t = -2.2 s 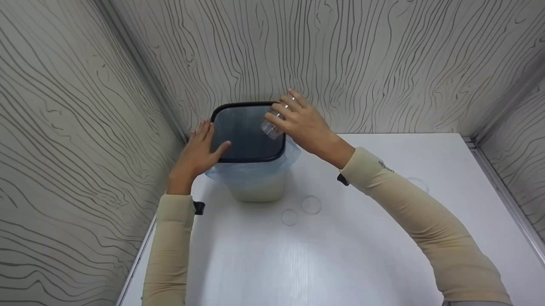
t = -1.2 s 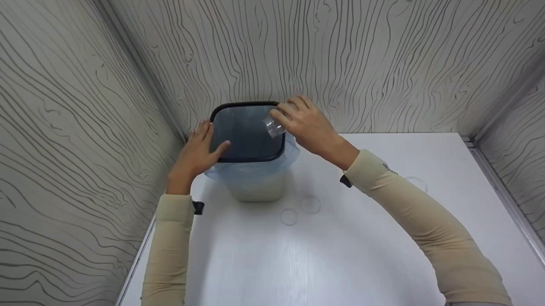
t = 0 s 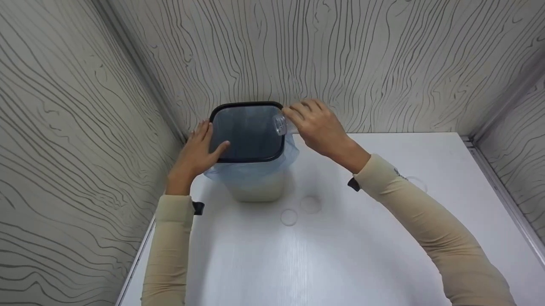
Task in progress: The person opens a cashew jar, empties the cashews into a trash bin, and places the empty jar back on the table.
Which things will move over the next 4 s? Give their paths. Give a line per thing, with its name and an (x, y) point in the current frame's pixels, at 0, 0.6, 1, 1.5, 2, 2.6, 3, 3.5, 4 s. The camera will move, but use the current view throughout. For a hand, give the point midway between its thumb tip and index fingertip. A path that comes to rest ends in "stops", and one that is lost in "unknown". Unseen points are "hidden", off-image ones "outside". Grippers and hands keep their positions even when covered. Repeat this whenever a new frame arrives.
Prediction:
small clear plastic jar: (288, 123) (292, 122) (295, 122) (299, 122) (303, 121) (309, 121) (313, 121) (317, 122) (322, 123)
right hand: (295, 121) (301, 121) (305, 123) (308, 125) (312, 126) (317, 127) (320, 128) (324, 128) (328, 129)

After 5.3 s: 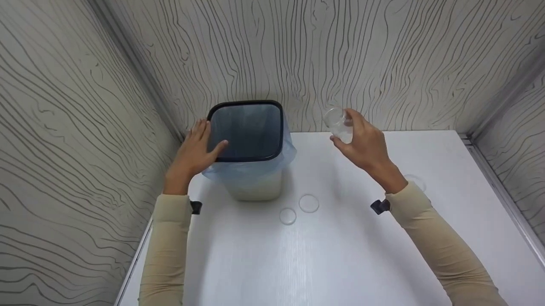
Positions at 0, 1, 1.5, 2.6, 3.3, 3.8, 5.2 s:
small clear plastic jar: (339, 124) (351, 132) (356, 135) (365, 144) (367, 151) (368, 154) (371, 166)
right hand: (345, 132) (355, 140) (360, 142) (369, 152) (372, 158) (373, 162) (375, 173)

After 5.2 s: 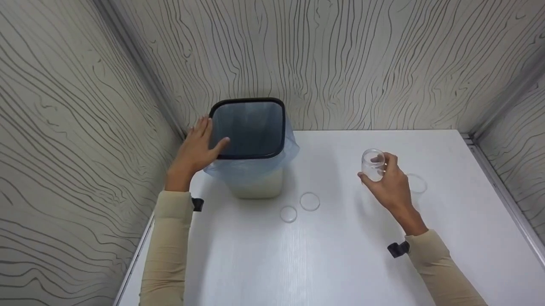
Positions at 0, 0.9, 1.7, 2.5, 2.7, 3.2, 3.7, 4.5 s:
small clear plastic jar: (373, 165) (372, 174) (371, 179) (370, 182) (368, 183) (367, 185) stops
right hand: (377, 172) (376, 182) (375, 186) (374, 189) (373, 189) (371, 193) stops

